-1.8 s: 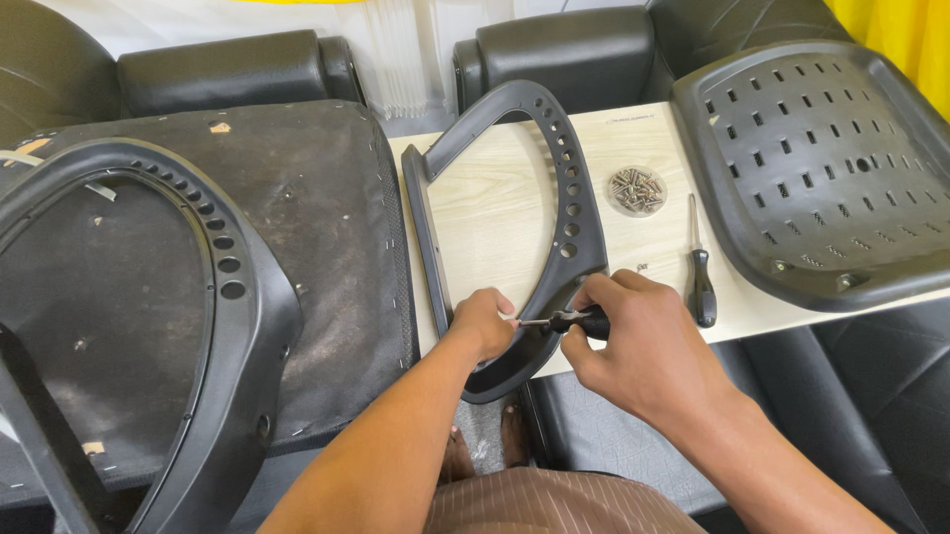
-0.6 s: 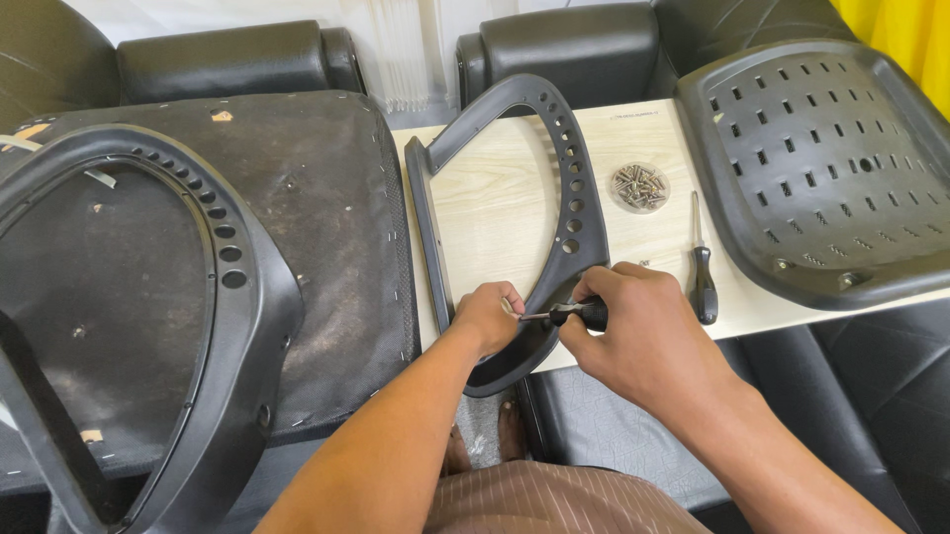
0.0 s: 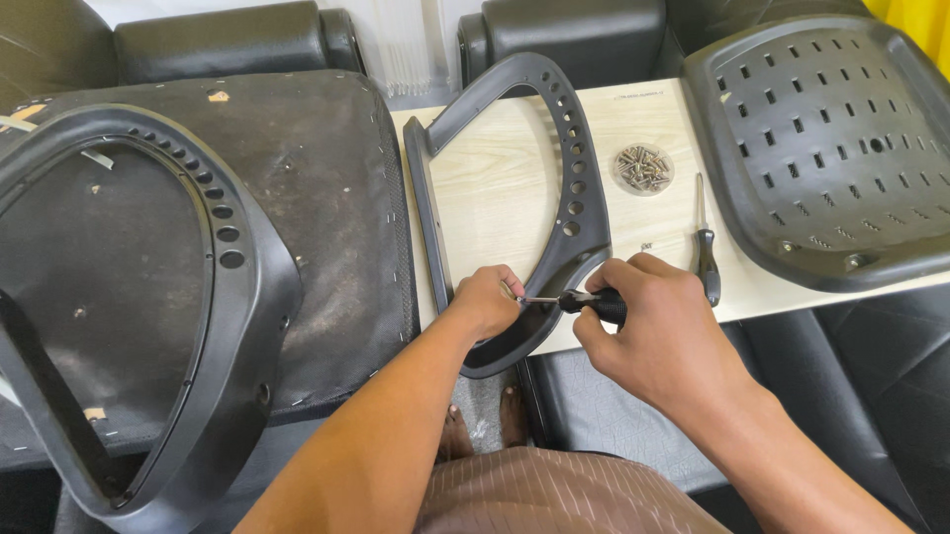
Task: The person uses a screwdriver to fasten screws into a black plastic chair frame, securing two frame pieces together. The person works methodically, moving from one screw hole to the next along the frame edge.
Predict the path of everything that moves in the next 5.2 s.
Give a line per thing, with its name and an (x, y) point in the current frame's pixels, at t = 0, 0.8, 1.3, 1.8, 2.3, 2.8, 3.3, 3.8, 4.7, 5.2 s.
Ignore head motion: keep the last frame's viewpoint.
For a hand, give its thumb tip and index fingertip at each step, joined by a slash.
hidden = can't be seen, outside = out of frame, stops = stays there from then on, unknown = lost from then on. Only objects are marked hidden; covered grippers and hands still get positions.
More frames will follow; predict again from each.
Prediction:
black-handled screwdriver: (580, 303) (568, 301) (567, 299) (557, 292) (534, 281) (532, 288) (517, 291) (521, 295) (528, 304) (542, 307)
right hand: (590, 312)/(597, 287) (566, 311)/(580, 287) (565, 308)/(577, 284) (547, 299)/(565, 282) (532, 288)/(562, 263) (538, 279)/(563, 259) (513, 294)/(541, 270) (515, 294)/(546, 275) (536, 310)/(559, 294) (557, 326)/(559, 300)

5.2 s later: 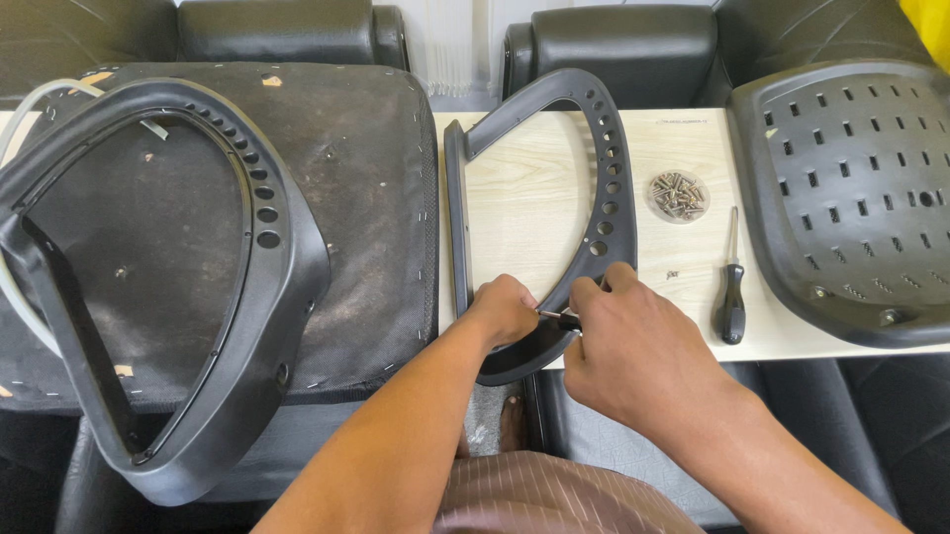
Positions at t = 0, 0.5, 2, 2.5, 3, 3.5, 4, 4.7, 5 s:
black-handled screwdriver: (570, 319) (573, 320) (576, 319) (581, 315) (586, 323) (582, 322) (579, 321) (556, 300) (558, 291)
right hand: (584, 339)/(588, 313) (583, 338)/(586, 312) (579, 334)/(587, 312) (589, 332)/(595, 311) (599, 342)/(601, 319) (593, 341)/(594, 320) (587, 338)/(593, 318) (555, 306)/(575, 296) (547, 292)/(575, 282)

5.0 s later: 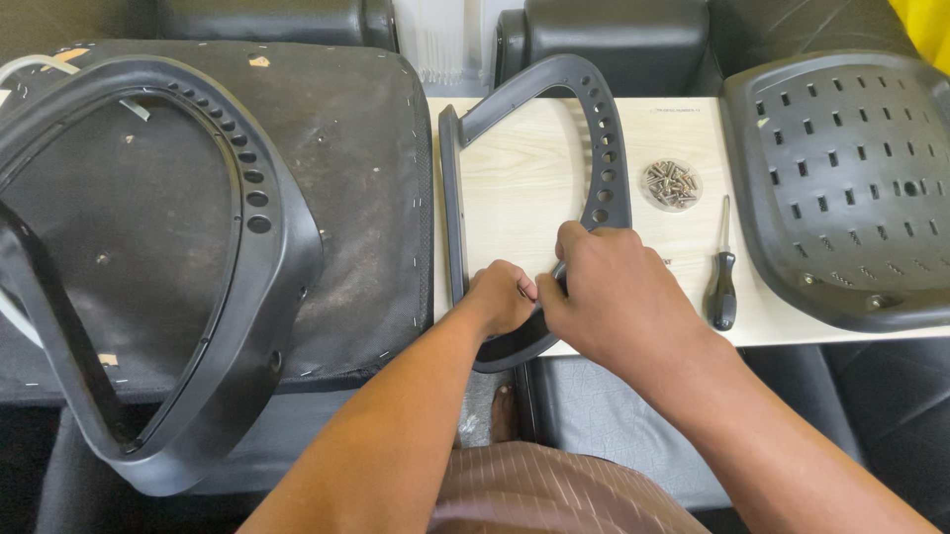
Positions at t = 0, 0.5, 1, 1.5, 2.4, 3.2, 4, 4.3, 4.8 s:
black-handled screwdriver: (558, 277) (578, 301) (578, 301) (576, 310) (570, 309) (563, 306) (552, 300) (563, 292) (563, 296)
right hand: (547, 279)/(574, 269) (577, 304)/(610, 305) (571, 307)/(601, 309) (570, 320)/(605, 317) (558, 317)/(600, 317) (572, 319)/(591, 298) (566, 308)/(593, 294) (577, 303)/(600, 284) (563, 304)/(597, 299)

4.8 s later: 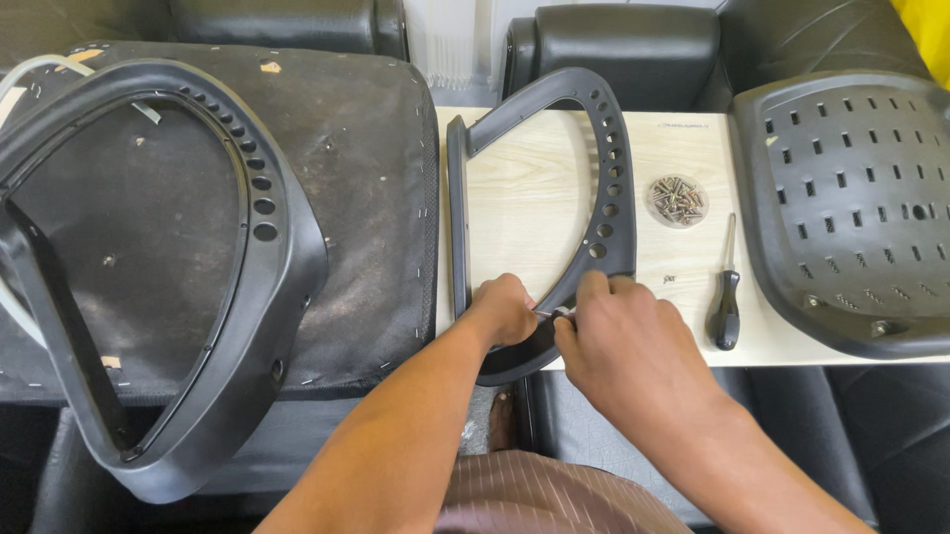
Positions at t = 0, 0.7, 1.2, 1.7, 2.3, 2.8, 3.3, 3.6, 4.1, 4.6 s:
black-handled screwdriver: (564, 313) (543, 307) (542, 309) (562, 310) (560, 308) (552, 316) (552, 315) (554, 315) (582, 309) (640, 271)
left hand: (532, 319)/(528, 312) (533, 318)/(530, 315) (532, 317)/(528, 310) (525, 317)/(533, 314) (527, 316)/(531, 309) (530, 317)/(524, 311) (533, 319)/(528, 312) (527, 319)/(525, 316) (523, 317)/(527, 314) (518, 312)/(507, 312)
right hand: (563, 321)/(598, 318) (557, 316)/(581, 316) (562, 312)/(584, 304) (590, 321)/(573, 299) (567, 324)/(585, 321) (563, 340)/(572, 319) (556, 336)/(572, 300) (553, 339)/(574, 314) (577, 319)/(599, 302) (650, 291)/(673, 275)

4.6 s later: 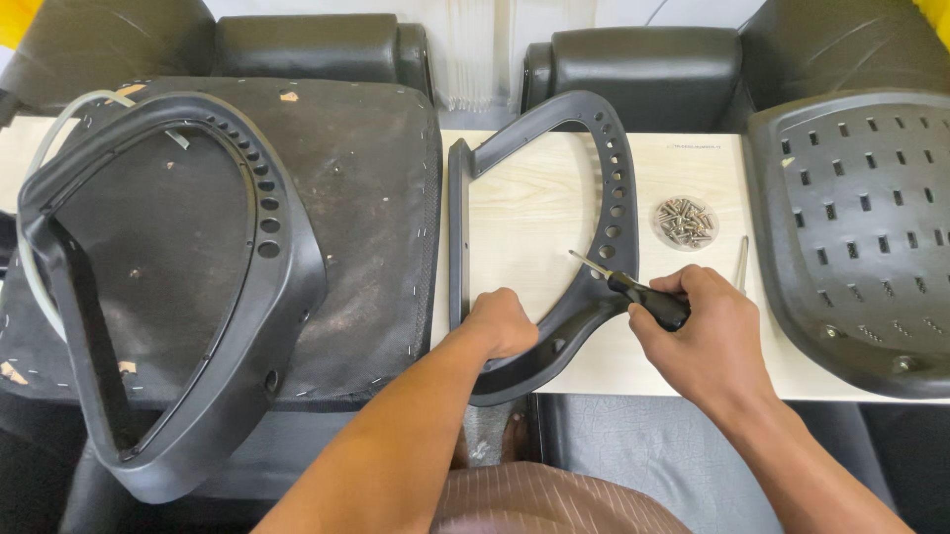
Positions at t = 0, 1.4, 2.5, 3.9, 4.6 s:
black plastic armrest frame with round holes: (619, 242) (605, 260) (607, 257) (571, 280) (583, 256)
black-handled screwdriver: (629, 288) (628, 303) (645, 306) (676, 246) (571, 256)
left hand: (518, 327)/(509, 326) (516, 311)/(518, 309) (616, 303)/(582, 296) (526, 296)/(528, 301) (529, 296)/(529, 297)
right hand: (639, 309)/(664, 293) (652, 332)/(660, 310) (647, 333)/(659, 337) (674, 244)/(702, 229) (557, 265)/(585, 234)

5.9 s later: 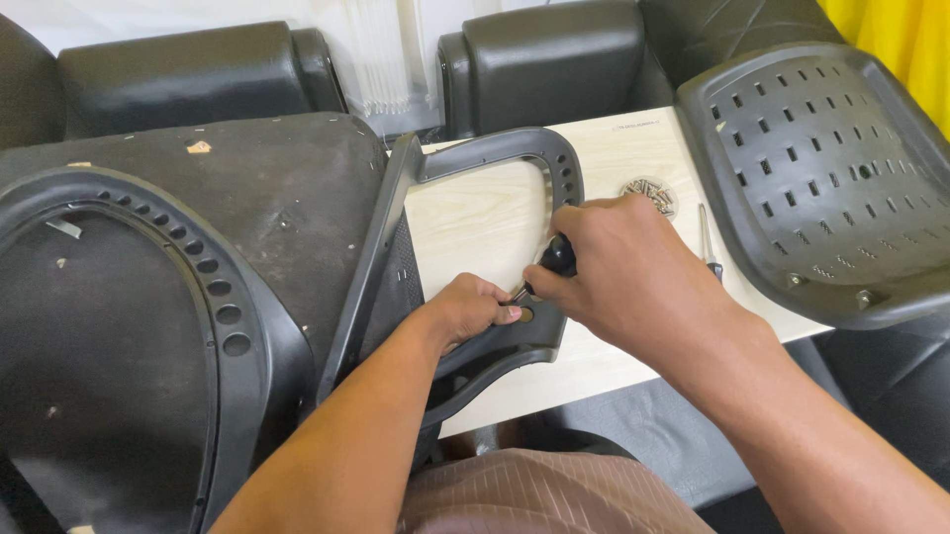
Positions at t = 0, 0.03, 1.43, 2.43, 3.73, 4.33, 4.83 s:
black plastic armrest frame with round holes: (555, 240) (554, 237) (552, 275) (555, 317) (555, 303) stops
black-handled screwdriver: hidden hidden (662, 244) (652, 268) (644, 288) stops
small metal screw: hidden hidden hidden hidden (639, 283) (546, 274) (546, 267)
left hand: (520, 314)/(518, 310) (520, 316)/(517, 310) (548, 240)/(547, 242) (547, 291)/(540, 301) (551, 285)/(545, 290) (542, 285)/(538, 279) (525, 265)/(513, 267)
right hand: (535, 275)/(576, 260) (533, 273)/(580, 262) (587, 317)/(613, 303) (582, 327)/(605, 296) (637, 286)/(638, 282) (557, 277)/(553, 267) (556, 275)/(550, 266)

